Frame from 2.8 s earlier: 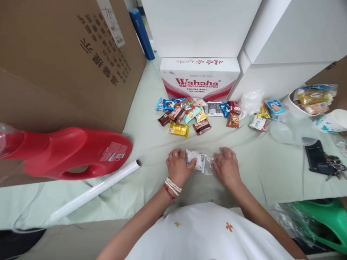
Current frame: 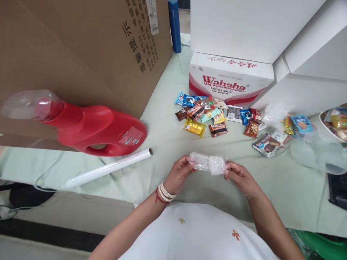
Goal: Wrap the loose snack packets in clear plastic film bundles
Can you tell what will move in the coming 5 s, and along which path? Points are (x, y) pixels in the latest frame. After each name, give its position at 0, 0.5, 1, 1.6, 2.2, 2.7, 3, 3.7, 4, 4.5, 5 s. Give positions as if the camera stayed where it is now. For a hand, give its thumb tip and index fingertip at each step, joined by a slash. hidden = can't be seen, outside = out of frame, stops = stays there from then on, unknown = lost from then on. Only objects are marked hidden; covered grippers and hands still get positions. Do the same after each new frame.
clear plastic film sheet: (208, 164) (203, 163) (202, 161) (205, 165) (187, 164) (189, 164) (190, 159) (197, 163) (194, 164) (217, 168) (203, 164)
left hand: (196, 162)/(193, 164) (191, 160)/(189, 162) (181, 155)/(179, 159) (183, 159)/(181, 159) (182, 165)/(183, 164) (188, 164)/(187, 164) (181, 156)/(181, 161) (183, 169)/(181, 167) (194, 163)/(193, 164) (192, 160)/(192, 164) (199, 167)/(199, 171)
right hand: (223, 172)/(225, 176) (215, 165)/(215, 162) (238, 175)/(242, 168) (249, 179)/(243, 171) (193, 160)/(188, 162) (190, 164)/(190, 166) (195, 168)/(192, 169) (200, 164)/(200, 167) (198, 166)/(197, 168) (219, 169)/(220, 173) (197, 172)/(198, 174)

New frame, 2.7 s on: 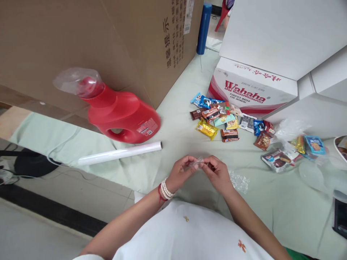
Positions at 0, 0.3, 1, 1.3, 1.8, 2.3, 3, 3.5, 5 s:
clear plastic film sheet: (199, 164) (201, 159) (207, 164) (203, 165) (225, 173) (212, 167) (213, 171) (219, 171) (209, 172)
left hand: (199, 164)/(197, 164) (193, 155)/(191, 159) (193, 168)/(191, 166) (205, 163)/(202, 164) (203, 161)/(200, 165) (209, 169)/(207, 173) (210, 173)/(207, 166) (214, 163)/(209, 165) (194, 156)/(191, 163)
right hand: (201, 164)/(200, 166) (205, 169)/(201, 170) (209, 166)/(209, 169) (207, 168)/(205, 169) (227, 175)/(226, 178) (207, 173)/(206, 175) (218, 176)/(217, 180) (229, 172)/(229, 164) (222, 166)/(222, 170)

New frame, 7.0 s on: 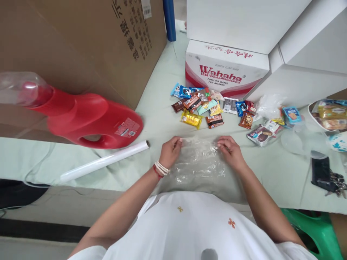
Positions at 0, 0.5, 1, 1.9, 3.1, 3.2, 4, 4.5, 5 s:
brown and black snack packet: (215, 121) (215, 121) (215, 121) (212, 122) (200, 157) stops
orange-brown cookie packet: (246, 121) (246, 121) (246, 121) (246, 121) (245, 120) (243, 124) (204, 157) (202, 152) (206, 153)
left hand: (182, 139)/(183, 144) (187, 140)/(188, 147) (179, 142)/(176, 137) (185, 167)/(183, 146) (182, 165)/(183, 148) (183, 167)/(183, 148) (185, 172)/(187, 155) (183, 173)/(185, 156) (175, 181)/(181, 180)
right hand: (218, 144)/(216, 145) (212, 139)/(211, 138) (229, 132)/(230, 129) (216, 126)/(213, 120) (244, 125)/(246, 120) (241, 130)/(239, 123) (208, 163)/(203, 151) (206, 158)/(201, 146) (223, 186)/(221, 184)

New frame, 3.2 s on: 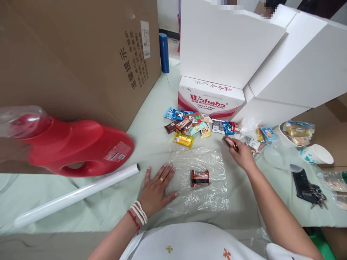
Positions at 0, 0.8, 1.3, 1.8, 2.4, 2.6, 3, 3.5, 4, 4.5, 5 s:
clear plastic film sheet: (199, 180) (199, 180) (199, 180) (197, 181) (196, 170) (196, 168) (197, 166) (197, 170) (196, 171) (194, 173) (203, 171)
orange-brown cookie packet: (230, 143) (197, 178) (195, 173) (199, 173) (199, 173) (199, 173) (202, 173) (201, 174) (196, 171) (194, 173) (202, 171)
left hand: (176, 192)/(175, 170) (178, 197)/(180, 177) (176, 199)/(178, 179) (167, 210)/(174, 208) (173, 169)/(172, 171) (165, 161)/(165, 157) (196, 178)/(202, 171) (196, 177)/(201, 171) (175, 173)/(181, 173) (185, 176)/(180, 177) (197, 170)/(195, 162)
right hand: (229, 149)/(227, 142) (202, 185)/(196, 172) (200, 180)/(194, 167) (219, 210)/(217, 208) (216, 168)/(218, 171) (214, 167)/(215, 171) (211, 153)/(211, 149) (202, 161)/(198, 163) (202, 181)/(188, 178) (202, 181)/(188, 183) (210, 173)/(207, 164)

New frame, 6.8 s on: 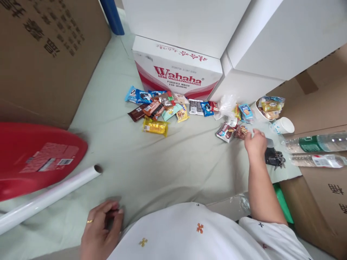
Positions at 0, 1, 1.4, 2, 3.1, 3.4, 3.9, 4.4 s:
clear plastic film sheet: hidden (177, 162) (170, 165) (175, 170) (166, 158) (144, 165) (151, 173) (173, 171)
left hand: (121, 208)/(118, 203) (169, 170)/(165, 171) (159, 170)/(159, 171) (154, 169)/(155, 170) (151, 170)/(152, 179) (126, 173)/(133, 181) (120, 174)/(125, 177) (163, 160)/(159, 151)
right hand: (248, 131)/(249, 128) (185, 163)/(190, 164) (188, 165)/(191, 163) (183, 158)/(186, 163) (155, 173)/(162, 173) (167, 166)/(172, 171) (170, 163)/(174, 165) (175, 171)/(178, 172)

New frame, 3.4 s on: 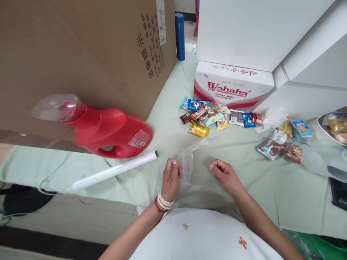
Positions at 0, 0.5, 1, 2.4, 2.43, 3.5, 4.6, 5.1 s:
clear plastic film sheet: (188, 159) (192, 167) (210, 172) (208, 167) (208, 167) (215, 164) (212, 175) (212, 175)
small pale yellow snack packet: (222, 123) (222, 123) (222, 123) (222, 123) (222, 123) (222, 123) (225, 131) (195, 118)
left hand: (177, 161)/(179, 169) (171, 161)/(173, 165) (201, 159)/(198, 151) (188, 148)/(187, 155) (185, 148)/(185, 154) (194, 162)/(198, 153) (189, 187)/(191, 161) (189, 187)/(191, 161)
right hand: (208, 165)/(210, 171) (210, 163)/(211, 166) (213, 171)/(214, 174) (231, 168)/(231, 170) (232, 168)/(233, 170) (233, 147)/(233, 147) (227, 136)/(231, 131) (203, 117)/(195, 111)

